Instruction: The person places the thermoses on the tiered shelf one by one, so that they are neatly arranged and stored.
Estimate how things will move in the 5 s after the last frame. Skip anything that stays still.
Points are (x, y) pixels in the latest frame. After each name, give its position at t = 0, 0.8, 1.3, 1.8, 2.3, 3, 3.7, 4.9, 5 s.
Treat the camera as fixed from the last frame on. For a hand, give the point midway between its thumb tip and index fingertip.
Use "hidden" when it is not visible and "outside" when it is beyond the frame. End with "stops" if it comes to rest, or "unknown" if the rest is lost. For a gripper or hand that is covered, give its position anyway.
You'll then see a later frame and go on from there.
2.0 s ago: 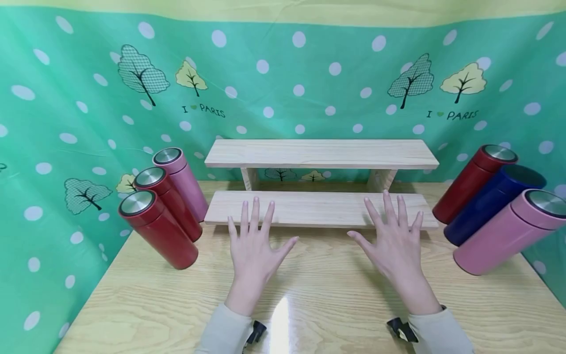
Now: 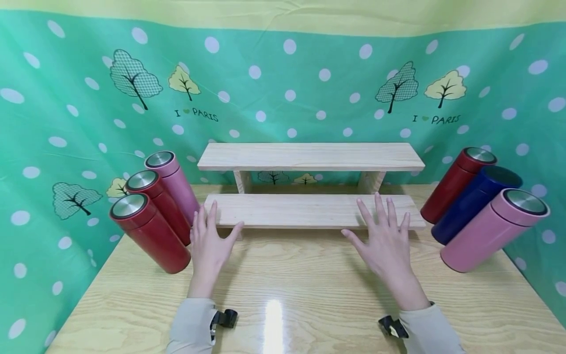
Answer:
left hand: (224, 212) (210, 211) (211, 213) (211, 213) (211, 213) stops

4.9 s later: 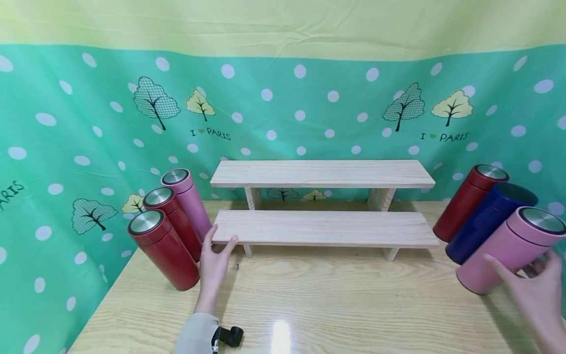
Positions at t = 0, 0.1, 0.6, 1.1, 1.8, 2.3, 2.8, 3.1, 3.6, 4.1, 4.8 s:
pink thermos: (510, 250) (510, 250) (517, 253) (519, 244) (505, 224) (484, 205) (459, 189) (446, 179) (427, 161) (408, 143) (392, 129)
right hand: (517, 251) (517, 251) (522, 257) (519, 249) (511, 225) (490, 206) (464, 190) (451, 178) (432, 155) (412, 134) (395, 117)

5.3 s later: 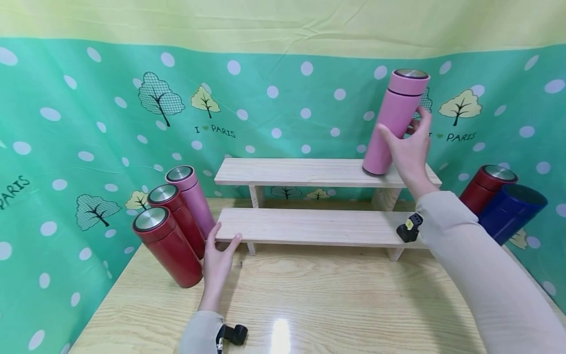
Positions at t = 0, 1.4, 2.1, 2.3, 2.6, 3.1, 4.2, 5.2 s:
right hand: (398, 111) (388, 117) (409, 142) (415, 157) (427, 180) (451, 208) (497, 239) (517, 248)

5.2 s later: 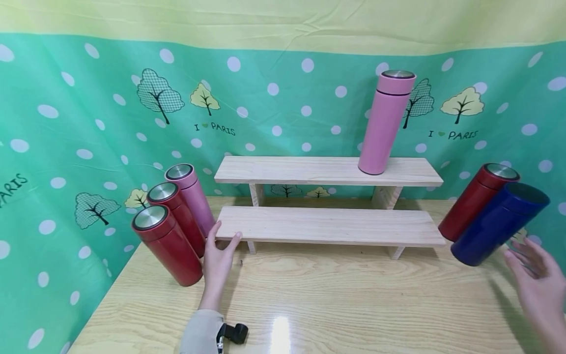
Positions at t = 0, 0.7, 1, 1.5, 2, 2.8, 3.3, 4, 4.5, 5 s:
dark blue thermos: (499, 223) (499, 223) (500, 223) (499, 223) (499, 222) (504, 223) (515, 217) (504, 207) (489, 202) (468, 196)
right hand: (518, 247) (506, 234) (506, 228) (499, 226) (498, 225) (503, 226) (517, 221) (509, 212) (488, 208) (467, 200)

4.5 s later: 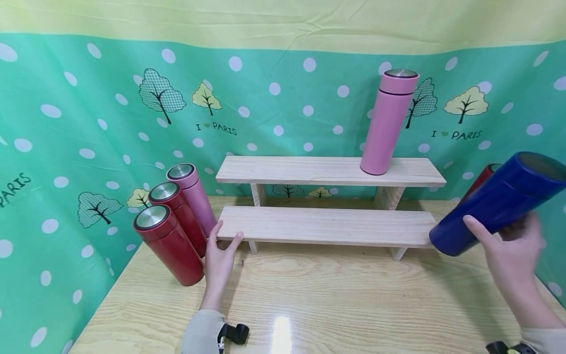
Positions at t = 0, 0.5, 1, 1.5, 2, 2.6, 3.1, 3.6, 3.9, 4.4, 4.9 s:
dark blue thermos: (493, 205) (475, 197) (445, 185) (419, 171) (391, 156) (362, 142) (351, 132) (345, 125) (342, 123) (335, 123) (333, 123)
right hand: (492, 209) (470, 201) (438, 188) (411, 174) (383, 158) (357, 139) (344, 127) (340, 118) (339, 116) (332, 115) (329, 117)

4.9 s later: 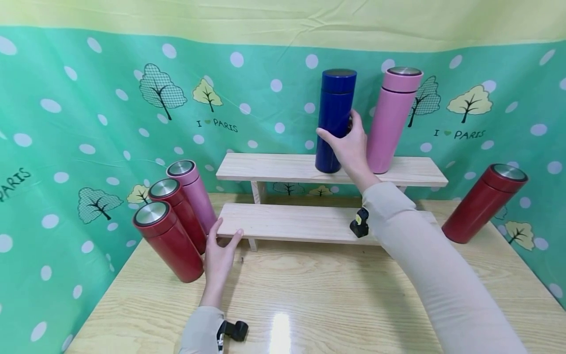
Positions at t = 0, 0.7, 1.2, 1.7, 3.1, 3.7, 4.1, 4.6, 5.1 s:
right hand: (331, 115) (337, 115) (346, 124) (365, 140) (437, 196) (470, 213) (483, 217) (501, 219) (507, 216)

